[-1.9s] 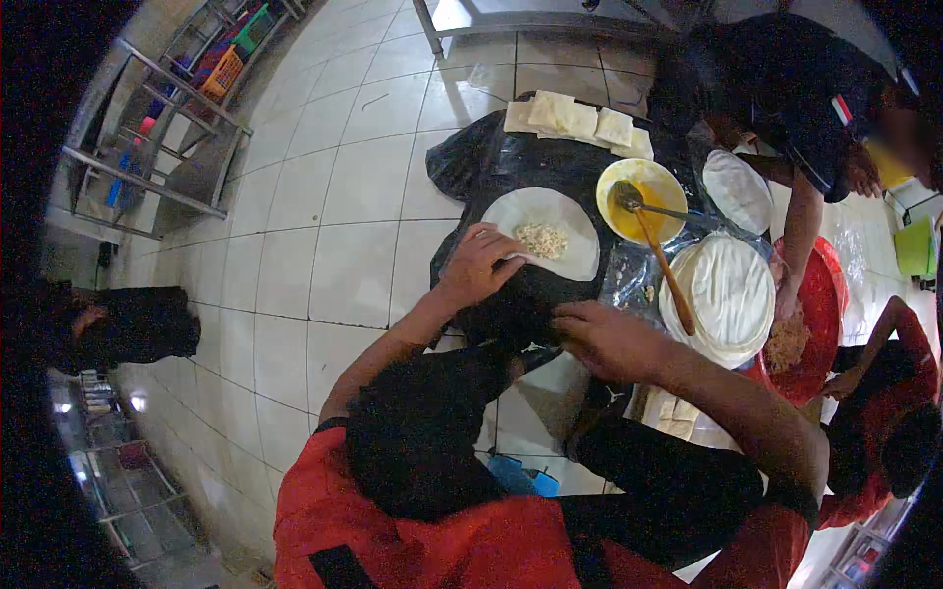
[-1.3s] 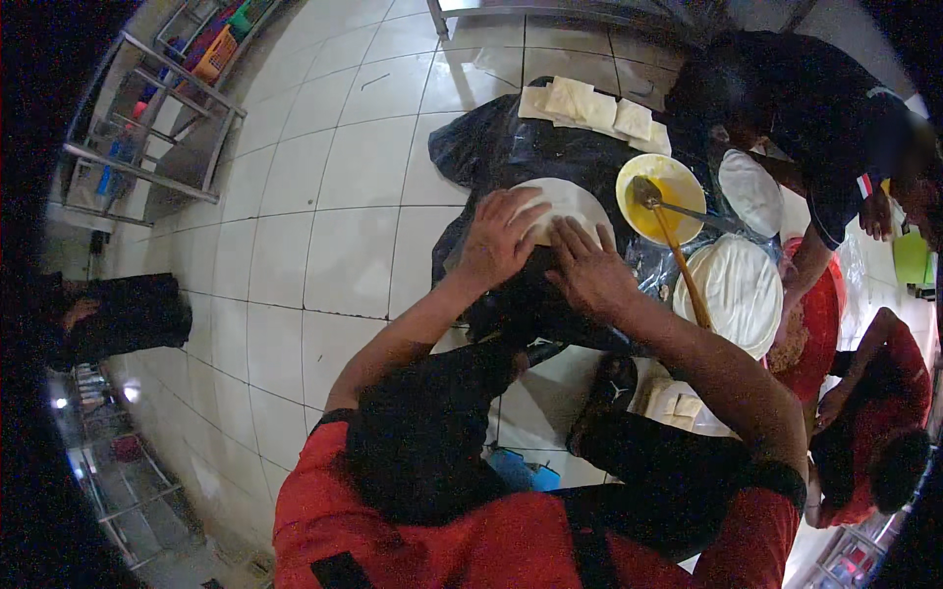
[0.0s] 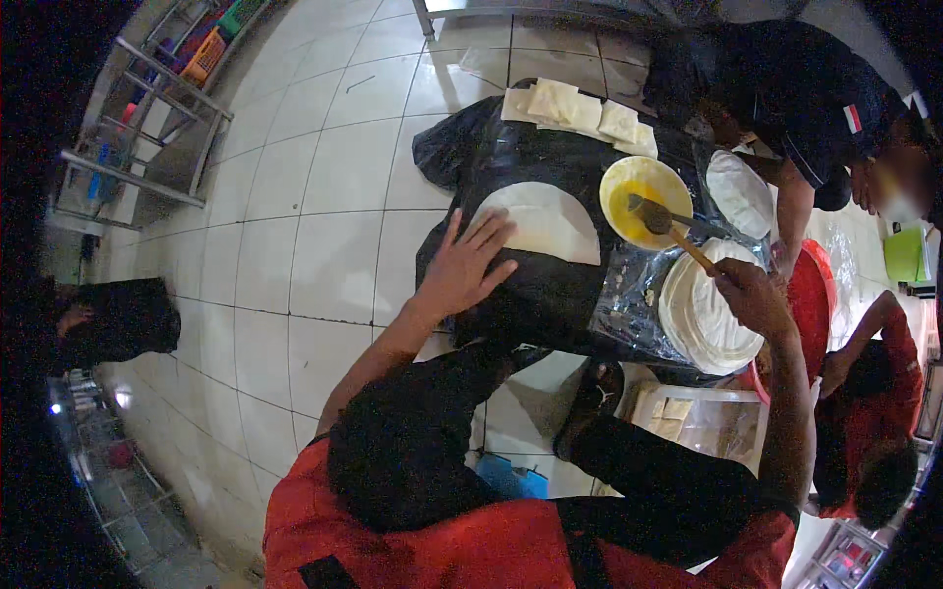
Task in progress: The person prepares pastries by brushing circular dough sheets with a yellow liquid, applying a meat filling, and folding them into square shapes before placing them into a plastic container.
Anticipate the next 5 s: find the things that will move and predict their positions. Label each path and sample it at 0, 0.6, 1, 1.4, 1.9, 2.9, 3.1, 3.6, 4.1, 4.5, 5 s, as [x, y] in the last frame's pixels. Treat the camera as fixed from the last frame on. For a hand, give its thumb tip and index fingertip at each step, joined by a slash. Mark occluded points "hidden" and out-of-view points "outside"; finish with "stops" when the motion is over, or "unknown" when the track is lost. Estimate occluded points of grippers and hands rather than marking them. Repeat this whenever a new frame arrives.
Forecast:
dough sheet with meat filling: [536, 224] [540, 218] [538, 221] [537, 221] [534, 223] [547, 240] [552, 241] [541, 238] [537, 237] stops
wooden-handled pastry brush: [684, 243] [574, 240] [568, 246] [609, 252] [632, 260] [626, 245] [622, 263] [622, 264] [615, 261] [621, 255] [610, 263]
left hand: [511, 263]/[511, 225] [488, 240]/[497, 214] [484, 239]/[493, 213] [487, 229]/[489, 208] [533, 199]/[533, 181] [524, 249]/[537, 240] [525, 257]/[538, 248] [513, 262]/[528, 245] [495, 235]/[503, 219] [495, 217]/[498, 204] [487, 217]/[491, 202]
right hand: [718, 277]/[716, 271] [614, 263]/[616, 251] [606, 263]/[613, 259] [647, 270]/[653, 267] [683, 285]/[682, 275] [662, 268]/[661, 258] [657, 281]/[654, 273] [668, 285]/[656, 273] [663, 281]/[652, 271] [671, 276]/[655, 261] [661, 284]/[647, 272]

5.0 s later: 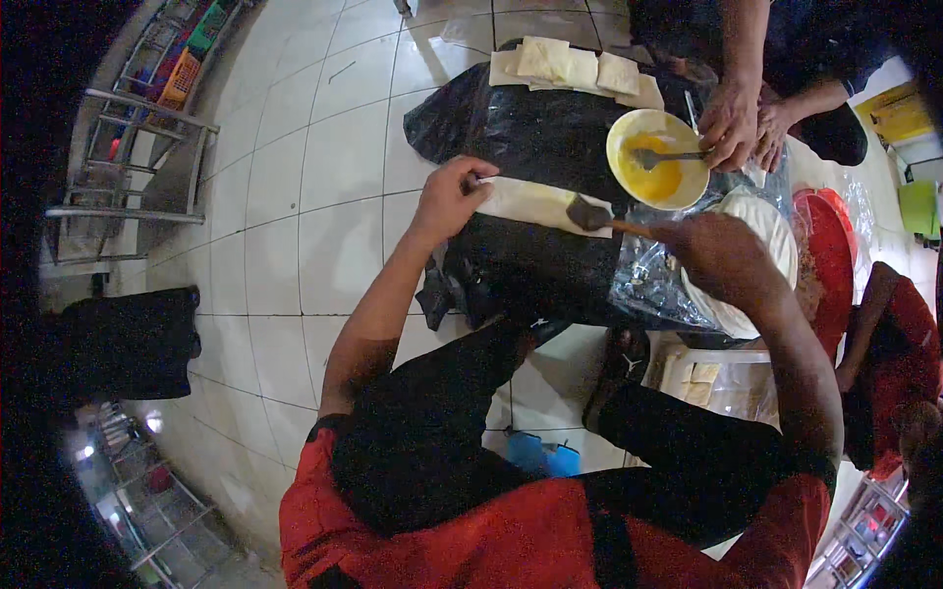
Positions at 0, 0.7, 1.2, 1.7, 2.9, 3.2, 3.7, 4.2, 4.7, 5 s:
wooden-handled pastry brush: [628, 227] [694, 203] [709, 206] [569, 206] [689, 201] [682, 198] [707, 219] stops
left hand: [489, 189]/[491, 173] [485, 198]/[483, 186] [488, 200]/[486, 184] [479, 202]/[476, 180] [476, 204]/[463, 201] [479, 203]/[465, 201] [489, 197]/[482, 196] [492, 198]/[481, 176] [500, 194]/[487, 167] [508, 194]/[497, 167]
right hand: [685, 247]/[668, 235] [728, 221]/[723, 212] [744, 225]/[737, 233] [624, 219]/[610, 205] [739, 229]/[722, 212] [728, 235]/[711, 212] [632, 255]/[618, 229] [523, 251]/[513, 213] [528, 249]/[513, 221] [600, 264]/[595, 233]

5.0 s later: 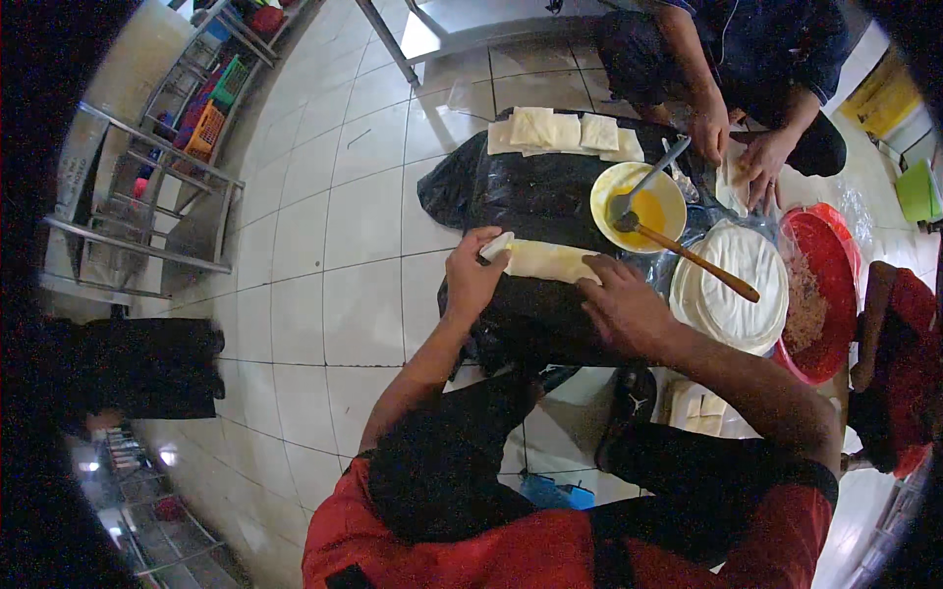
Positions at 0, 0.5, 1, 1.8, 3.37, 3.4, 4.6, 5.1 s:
dough sheet with meat filling: [545, 261] [557, 264] [548, 262] [553, 268] [538, 263] [539, 263] [537, 260] [551, 300]
left hand: [507, 253]/[497, 229] [520, 264]/[522, 248] [526, 271]/[527, 249] [525, 275]/[532, 258] [528, 274]/[540, 248] [528, 273]/[540, 248] [518, 262]/[535, 250] [534, 278]/[544, 281]
right hand: [591, 308]/[583, 280] [595, 295]/[594, 265] [578, 271]/[581, 246] [578, 261]/[590, 259] [551, 260]/[557, 255] [549, 261]/[557, 255] [562, 272]/[550, 254] [556, 285]/[557, 288]

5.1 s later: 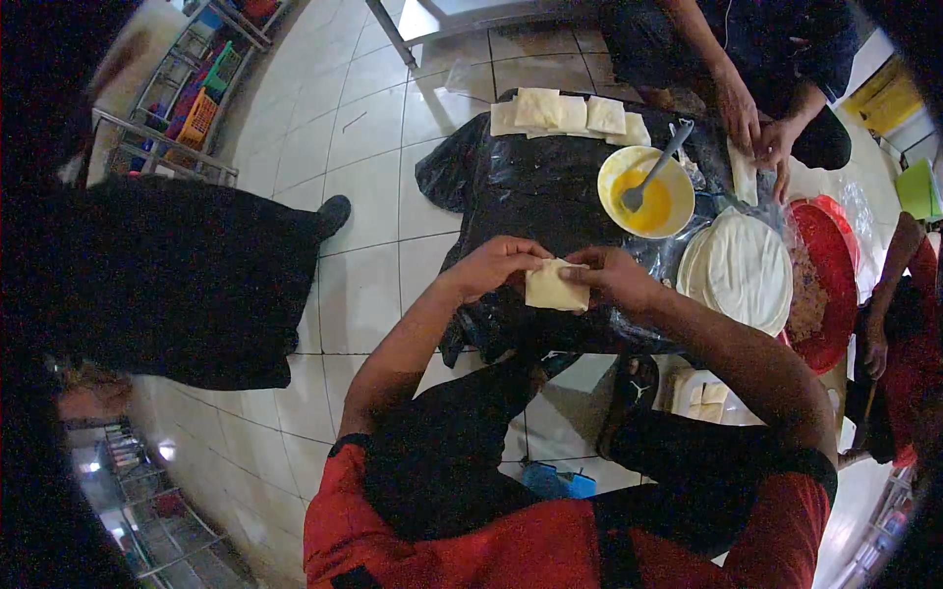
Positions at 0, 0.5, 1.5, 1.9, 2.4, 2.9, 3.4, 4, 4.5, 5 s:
dough sheet with meat filling: [557, 286] [594, 275] [740, 447] [722, 380] [716, 379] [732, 382] hidden hidden hidden hidden
plain round dough sheet: [747, 268] [747, 268] [747, 268] [747, 268] [747, 268] [747, 268] [745, 267] [747, 268] [690, 303] [576, 276]
left hand: [540, 263]/[550, 266] [586, 265]/[586, 248] [600, 335]/[605, 312] [574, 322]/[582, 303] [586, 326]/[592, 304] [582, 328]/[591, 303] [591, 330]/[602, 306] [619, 317]/[628, 296] [653, 306]/[663, 238] [548, 258]/[554, 249]
right hand: [564, 271]/[564, 274] [608, 265]/[602, 261] [747, 439]/[746, 431] [724, 381]/[726, 372] [733, 373]/[741, 362] [748, 377]/[751, 377] [734, 300]/[741, 288] [771, 261]/[772, 261] [721, 225]/[701, 234] [600, 282]/[606, 261]

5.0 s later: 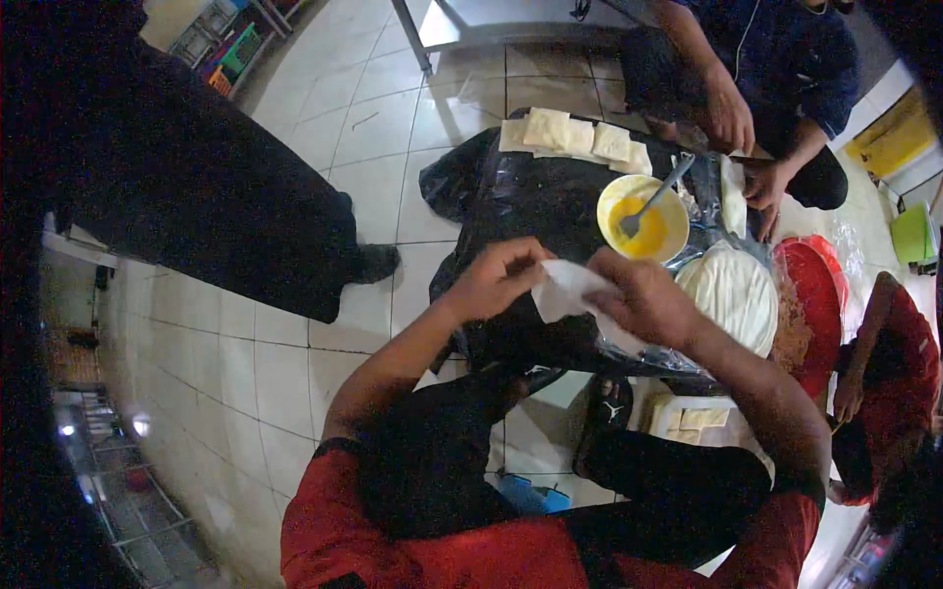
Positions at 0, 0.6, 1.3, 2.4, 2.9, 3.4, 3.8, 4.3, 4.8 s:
plain round dough sheet: [569, 292] [534, 268] [546, 268] stops
left hand: [543, 273]/[550, 265] [509, 317]/[512, 295] [516, 309]/[522, 274] [507, 300]/[511, 265] [503, 300]/[508, 266] [506, 300]/[512, 266] [492, 300]/[499, 265] [506, 302]/[515, 269] [507, 302]/[515, 268]
right hand: [591, 299]/[599, 280] [588, 324]/[577, 300] [612, 305]/[616, 293] [696, 319]/[691, 321] [694, 378]/[708, 353] [598, 480]/[601, 452] [595, 476]/[588, 449] [630, 485]/[616, 459] [738, 271]/[724, 249]

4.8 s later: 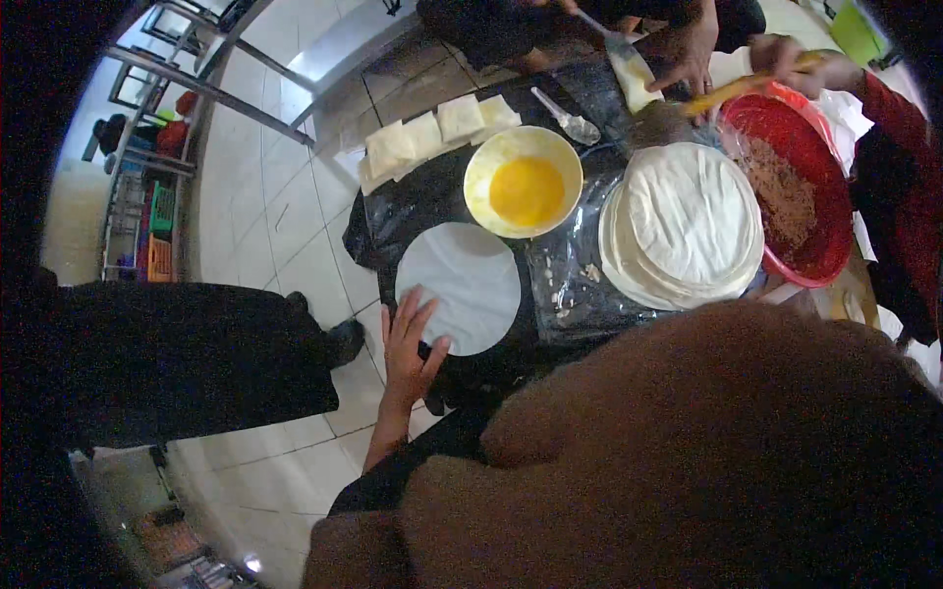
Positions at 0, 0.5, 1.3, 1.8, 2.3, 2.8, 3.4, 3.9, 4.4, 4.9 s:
gray pastry brush: [601, 29] [601, 29] [601, 29] [601, 29] [601, 29] [601, 29] [601, 29] [527, 138] [582, 167] [442, 289]
right hand: [640, 194]/[611, 173] [624, 96]/[604, 101] [460, 480]/[463, 449] [594, 412]/[600, 394] [586, 408]/[606, 395] [586, 399]/[598, 385] [525, 160]/[543, 153] [509, 88]/[509, 68] [631, 153]/[628, 144] [517, 242]/[513, 235]

